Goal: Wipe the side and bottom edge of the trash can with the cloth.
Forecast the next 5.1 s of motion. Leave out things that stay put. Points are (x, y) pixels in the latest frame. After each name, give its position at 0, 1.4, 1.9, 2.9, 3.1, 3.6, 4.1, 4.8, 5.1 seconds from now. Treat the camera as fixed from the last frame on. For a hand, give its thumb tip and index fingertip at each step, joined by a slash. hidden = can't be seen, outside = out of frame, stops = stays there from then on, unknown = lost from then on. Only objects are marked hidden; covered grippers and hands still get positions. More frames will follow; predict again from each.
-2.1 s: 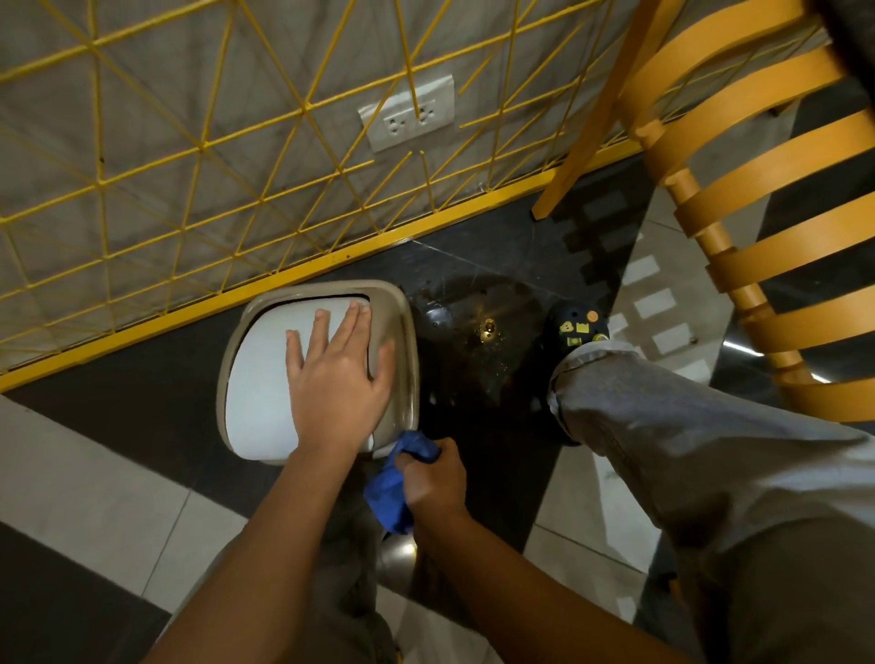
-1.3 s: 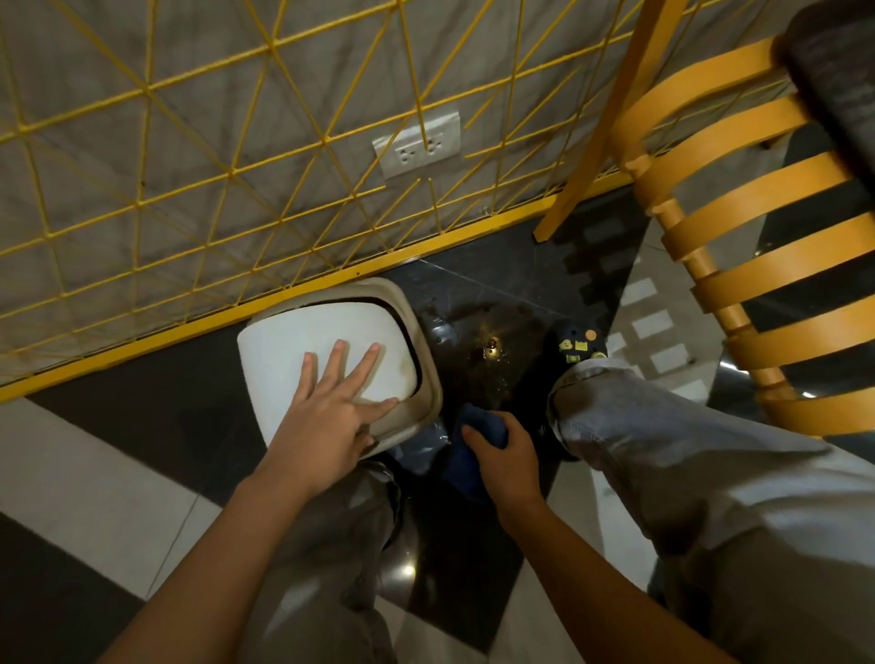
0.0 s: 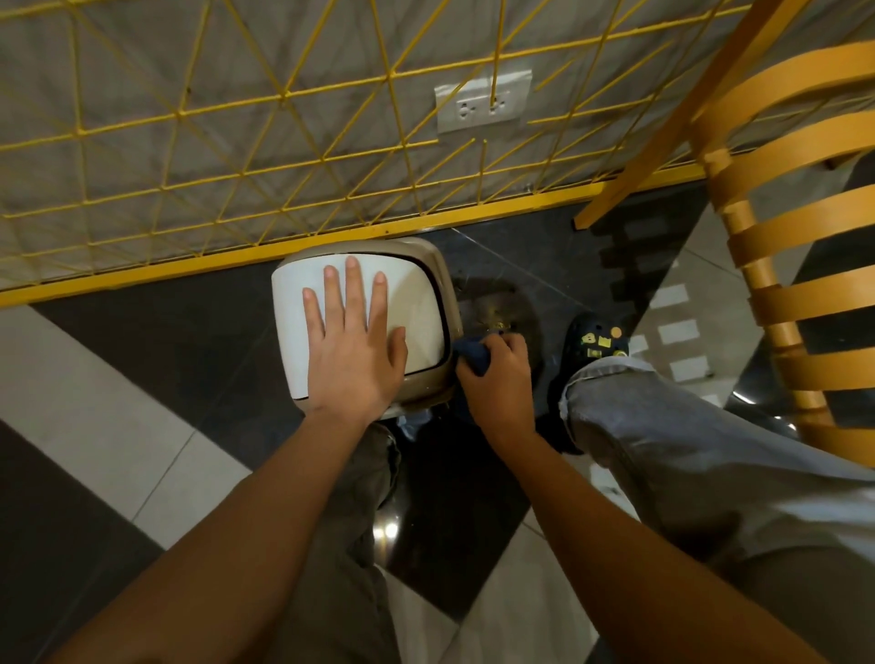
small beige trash can with white swing lid: (366, 329) (370, 325) (367, 325) (358, 326) (357, 326) (358, 327) (359, 327) (363, 329) (342, 335)
blue cloth: (470, 361) (456, 277) (385, 222) (416, 322) (405, 298) (416, 331) (417, 338) (492, 294) (404, 311)
left hand: (396, 327)/(373, 275) (398, 333)/(378, 279) (397, 329)/(376, 274) (392, 321)/(367, 281) (395, 324)/(373, 282) (392, 316)/(369, 282) (392, 321)/(370, 281) (402, 308)/(377, 269) (439, 299)/(380, 253)
right hand: (461, 363)/(474, 351) (452, 286)/(458, 273) (397, 238)/(384, 225) (410, 310)/(413, 300) (408, 301)/(402, 277) (404, 304)/(409, 301) (409, 323)/(412, 324) (504, 264)/(499, 256) (459, 256)/(383, 275)

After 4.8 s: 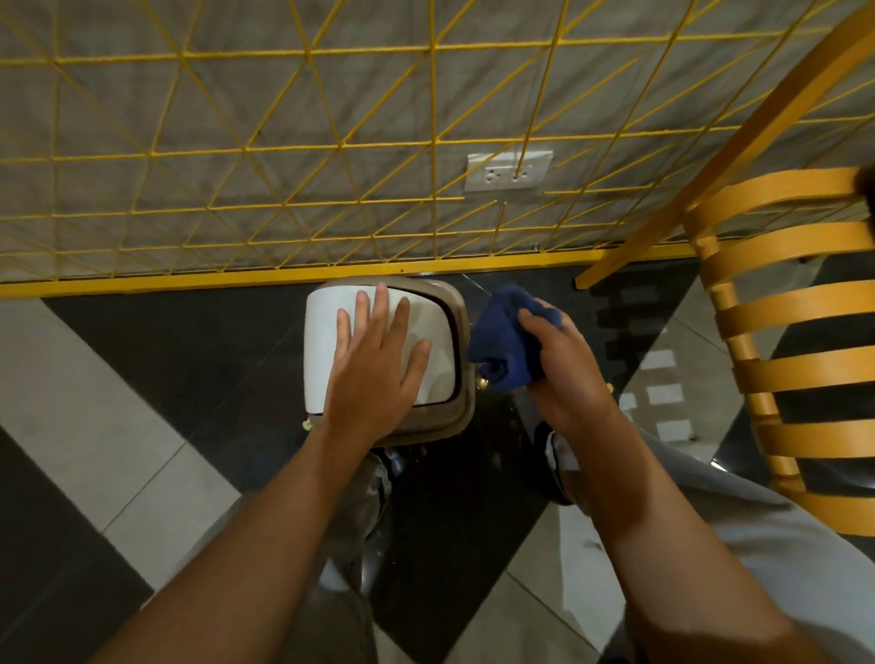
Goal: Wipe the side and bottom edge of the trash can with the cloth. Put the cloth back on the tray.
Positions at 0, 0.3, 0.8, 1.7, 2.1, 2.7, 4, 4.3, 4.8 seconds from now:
small beige trash can with white swing lid: (390, 357) (375, 360) (373, 360) (377, 361) (378, 361) (454, 344) (461, 329) stops
blue cloth: (507, 338) (432, 345) (315, 308) (342, 444) (382, 437) (385, 357) outside outside outside
left hand: (428, 342)/(405, 304) (468, 337)/(416, 292) (338, 304)/(295, 270) (335, 416)/(330, 418) (385, 410)/(387, 406) (385, 332)/(404, 310) outside outside outside
right hand: (522, 313)/(516, 305) (489, 302)/(416, 311) (357, 358)/(391, 299) (386, 282)/(407, 258) (382, 277)/(402, 269) (538, 302)/(530, 309) outside outside outside

